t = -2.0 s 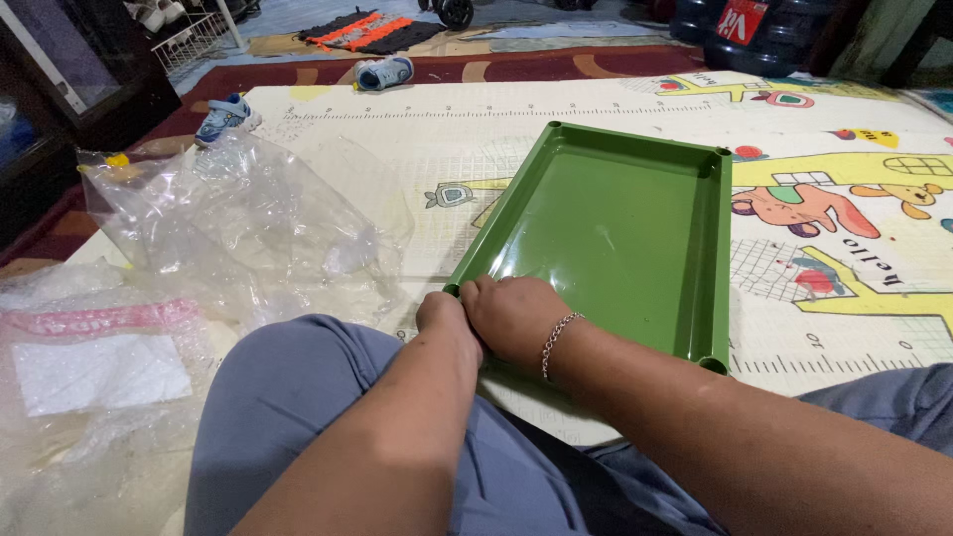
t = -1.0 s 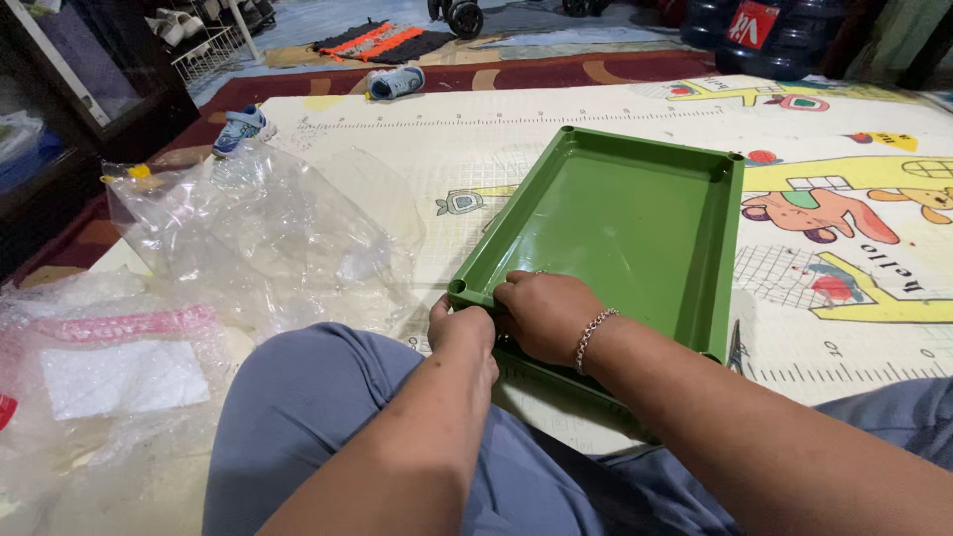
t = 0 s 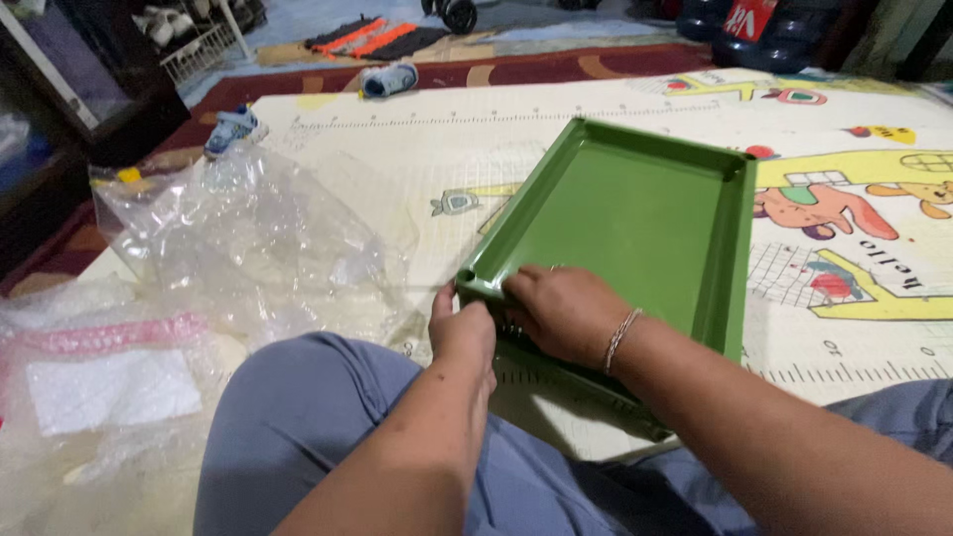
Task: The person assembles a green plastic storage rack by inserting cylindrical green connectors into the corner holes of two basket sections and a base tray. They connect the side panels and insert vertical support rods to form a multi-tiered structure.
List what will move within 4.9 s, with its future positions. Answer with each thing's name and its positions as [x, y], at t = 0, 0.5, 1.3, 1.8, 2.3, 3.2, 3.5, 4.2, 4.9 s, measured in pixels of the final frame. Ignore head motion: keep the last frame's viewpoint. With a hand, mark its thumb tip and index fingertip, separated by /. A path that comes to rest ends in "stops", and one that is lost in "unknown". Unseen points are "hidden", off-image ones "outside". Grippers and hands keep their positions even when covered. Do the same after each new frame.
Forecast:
green solid tray: [628, 235] [625, 234] [624, 215] [631, 203] [639, 198] [631, 197] [622, 195] [585, 204] [584, 167]
shallow green slotted basket: hidden hidden hidden hidden hidden [565, 363] [560, 358] [502, 307] [563, 288]
green dish rack basket with ribs: [569, 378] [568, 379] [570, 356] [575, 340] [585, 341] [564, 318] [555, 317] [516, 295] [573, 256]
left hand: [483, 303]/[462, 275] [477, 313]/[467, 286] [471, 298]/[469, 283] [452, 266]/[460, 262] [505, 283]/[504, 285] [496, 316]/[482, 305] [521, 313]/[499, 300] [561, 361]/[567, 361] [552, 335]/[555, 336]
right hand: [511, 313]/[518, 298] [504, 322]/[489, 277] [487, 315]/[463, 289] [474, 278]/[465, 254] [485, 292]/[480, 268] [483, 258]/[457, 216] [478, 238]/[483, 209] [590, 384]/[596, 359] [563, 320]/[595, 318]

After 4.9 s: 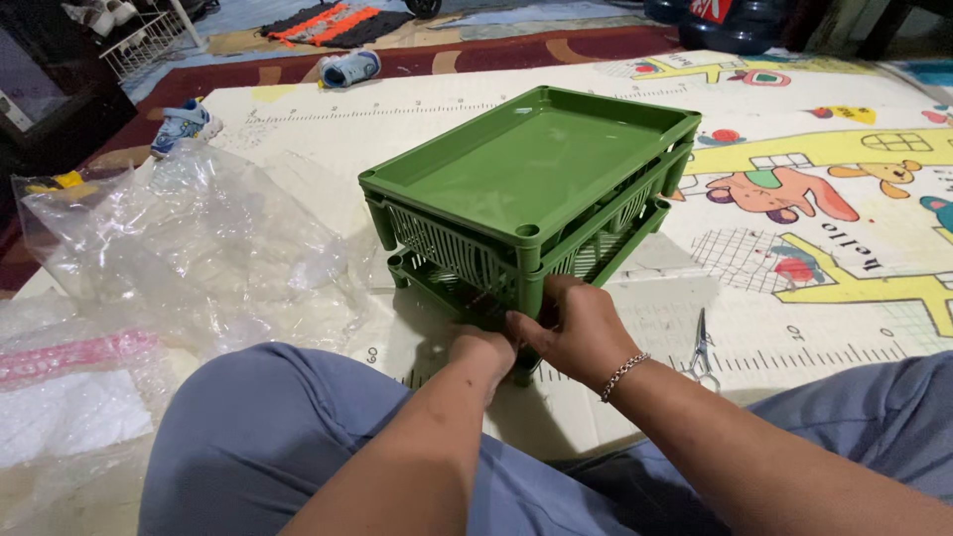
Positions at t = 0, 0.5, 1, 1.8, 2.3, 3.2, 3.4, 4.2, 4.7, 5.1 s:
green solid tray: [536, 161] [521, 179] [521, 175] [552, 133] [585, 202] [539, 207] [547, 196] [559, 200] [574, 206] [572, 208]
shallow green slotted basket: [514, 290] [504, 300] [492, 315] [373, 244] [295, 245] [303, 240] stops
green dish rack basket with ribs: [529, 253] [527, 293] [511, 299] [483, 243] [529, 301] [534, 324] [536, 312] [557, 315] [623, 324] [632, 323]
clear packet of colored clips: hidden hidden hidden [413, 265] [328, 276] [341, 282] stops
left hand: [513, 334]/[517, 334] [467, 305]/[471, 305] [472, 312]/[477, 314] [429, 335]/[418, 331] [409, 280]/[407, 293] [432, 258]/[422, 273] [421, 252]/[417, 264] [475, 300]/[457, 280] [457, 303]/[468, 288] [459, 301]/[463, 299]
right hand: [515, 323]/[549, 319] [526, 292]/[519, 304] [514, 247]/[501, 265] [569, 212]/[552, 211] [637, 277]/[620, 271] [621, 246]/[623, 272] [626, 234]/[617, 258] [600, 247]/[631, 209] [473, 320]/[452, 270] [474, 323]/[457, 297]

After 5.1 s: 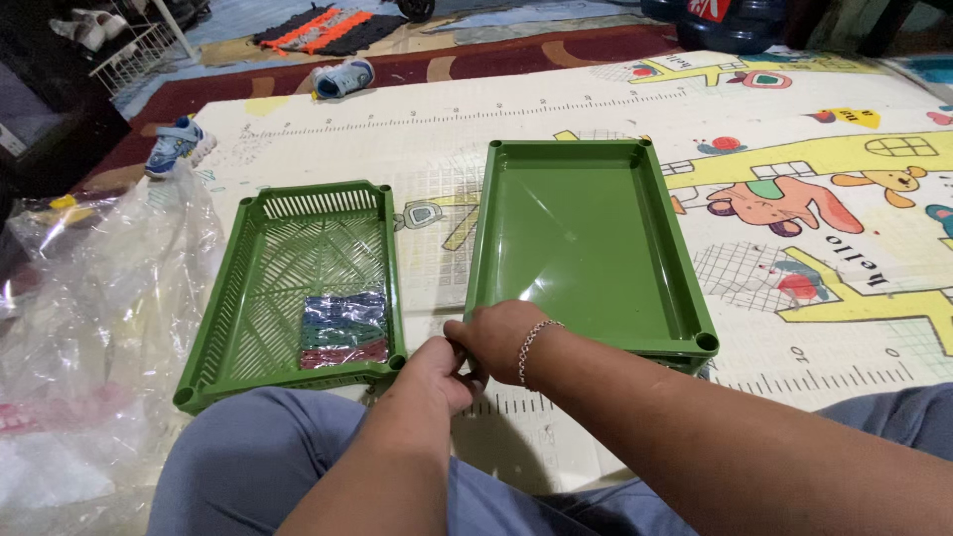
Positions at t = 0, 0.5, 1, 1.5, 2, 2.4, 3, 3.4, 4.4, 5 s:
green solid tray: [581, 238] [583, 242] [583, 251] [586, 254] [600, 262] [590, 263] [585, 251] [581, 251] [589, 244] [561, 233]
green dish rack basket with ribs: [648, 362] [669, 373] [669, 387] [674, 386] [558, 397] [548, 408] [672, 388] [679, 377] [685, 364] [660, 341]
left hand: [462, 334]/[467, 332] [472, 341]/[479, 351] [470, 345]/[484, 353] [460, 342]/[481, 351] [467, 309]/[499, 317] [506, 315]/[508, 313] [498, 315]/[508, 316] [495, 318]/[506, 332] [499, 359]/[510, 355] [506, 353]/[505, 354]
right hand: [478, 366]/[460, 337] [483, 368]/[456, 341] [484, 393]/[456, 357] [498, 395]/[465, 356] [487, 342]/[511, 304] [494, 334]/[509, 310] [496, 339]/[507, 307] [495, 334]/[498, 277] [503, 397]/[493, 354] [466, 346]/[436, 311]

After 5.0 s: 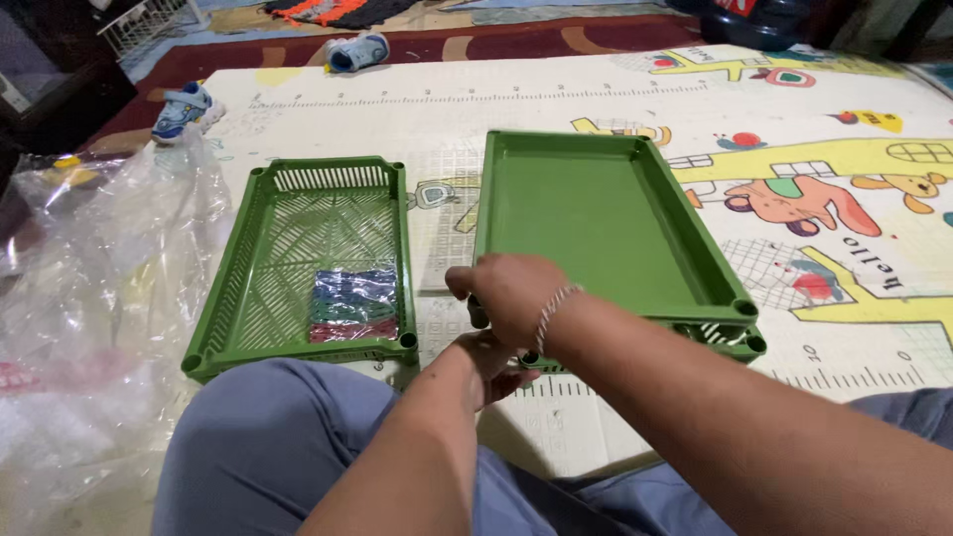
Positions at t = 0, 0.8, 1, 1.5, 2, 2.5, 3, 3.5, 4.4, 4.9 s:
green solid tray: [599, 220] [574, 209] [561, 209] [483, 200] [482, 216] [481, 223] [478, 222] [476, 224] [416, 233] [416, 230]
green dish rack basket with ribs: [685, 337] [644, 257] stops
clear packet of colored clips: [354, 305] [354, 305] [354, 305] [354, 305] [354, 305] [339, 288] [352, 272] [318, 232] [585, 275] [880, 284]
left hand: [527, 339]/[525, 340] [494, 308]/[492, 285] [477, 279]/[480, 273] [458, 278]/[460, 276] [484, 256]/[487, 292] [340, 288]/[322, 308] [317, 301]/[294, 307] [319, 246]/[315, 225] [497, 238]/[473, 236] [420, 290]/[394, 288]
right hand: [494, 329]/[465, 293] [637, 279]/[683, 263] [640, 279]/[644, 271] [569, 268]/[577, 261] [565, 269]/[577, 269] [575, 262]/[564, 278] [571, 267]/[567, 278] [570, 266]/[566, 281] [604, 247]/[600, 262] [838, 285]/[818, 288]

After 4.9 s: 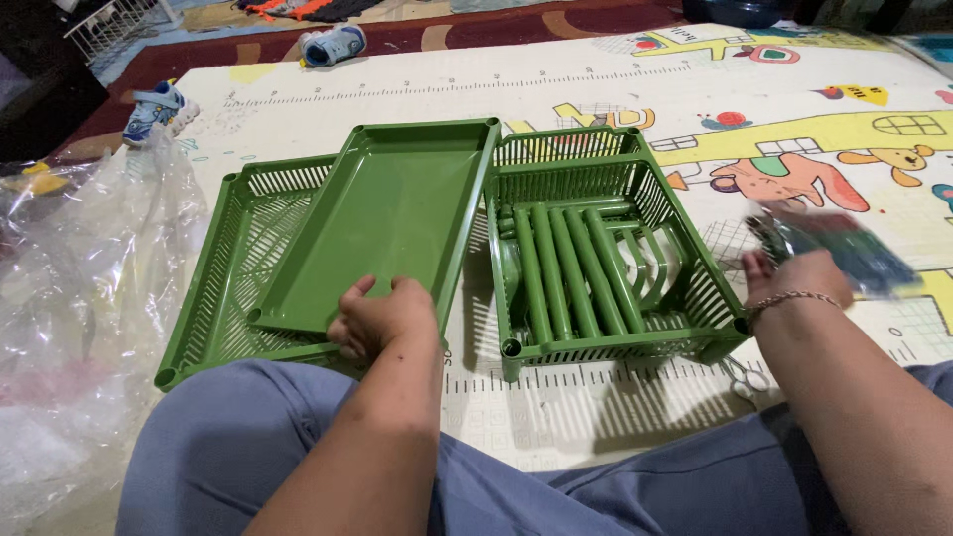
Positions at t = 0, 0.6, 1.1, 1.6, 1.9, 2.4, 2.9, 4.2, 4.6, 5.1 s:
green solid tray: [384, 226] [419, 221] [484, 201] [505, 197] [467, 181] [444, 199] [442, 200] [395, 217] [399, 220] [420, 225]
green dish rack basket with ribs: [599, 246] [607, 242] [621, 248] [609, 250] [609, 250] [609, 250] [609, 250] [609, 250] [609, 250] [603, 244]
clear packet of colored clips: [837, 250] [898, 338] stops
bunch of long green rods: [573, 271] [573, 271] [573, 271] [571, 265] [557, 264] [579, 240] [626, 227] [786, 250] [771, 306] [771, 306]
left hand: [394, 287]/[368, 287] [454, 287]/[461, 293] [484, 290]/[486, 294] [483, 282]/[485, 283] [470, 271]/[474, 274] [451, 264]/[466, 265] [451, 267]/[464, 269] [447, 297]/[448, 306] [462, 291]/[461, 311] [529, 333]/[516, 351]
right hand: [815, 255]/[797, 260] [700, 247]/[725, 237] [715, 236]/[717, 261] [560, 299]/[628, 221] [551, 321]/[610, 217] [604, 306]/[661, 211] [621, 297]/[663, 253] [753, 283]/[801, 268] [729, 260]/[758, 234] [564, 349]/[582, 321]

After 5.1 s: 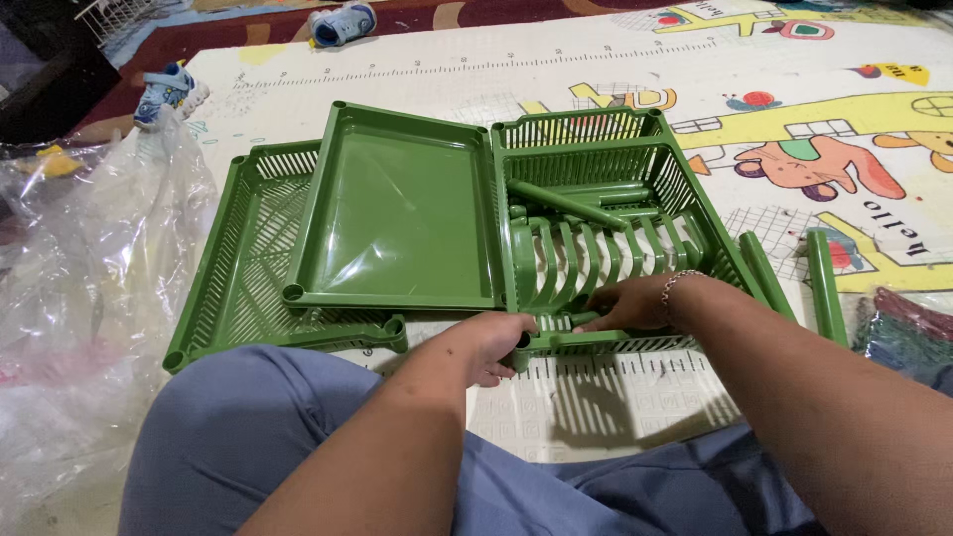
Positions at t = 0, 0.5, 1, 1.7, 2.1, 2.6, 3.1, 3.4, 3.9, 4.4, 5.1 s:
green solid tray: [402, 208] [402, 208] [402, 208] [402, 208] [402, 208] [402, 208] [402, 208] [402, 208] [402, 208] [414, 221] [259, 126]
green dish rack basket with ribs: [614, 231] [615, 243] [617, 231] [605, 177] [690, 187] [746, 197] [711, 171] [597, 166] [544, 163] [578, 179] [561, 209]
long green rod: [569, 205] [568, 216] [576, 195] [625, 144] hidden hidden hidden [739, 232] stops
short green connector tubes: [584, 319] [561, 315] [780, 204] [745, 263] stops
pair of green rods: [610, 195] [609, 209] [621, 192] hidden hidden hidden hidden [740, 203] stops
left hand: [536, 322]/[522, 341] [527, 320]/[527, 335] [524, 314]/[519, 328] [548, 219]/[523, 246] [751, 180]/[621, 135] [694, 350]/[667, 189] [688, 273]/[606, 138] [624, 226]/[555, 130] [571, 207]/[555, 180] [479, 288]/[480, 318] [321, 221]/[313, 221]
right hand: [571, 339]/[589, 311] [539, 354]/[561, 344] [741, 217]/[762, 240] [695, 270]/[714, 264] [650, 258]/[613, 264] [684, 236]/[638, 232] [648, 341]/[663, 314] [647, 291]/[677, 289] [634, 270]/[608, 282] [656, 279]/[647, 276] [651, 294]/[642, 292]

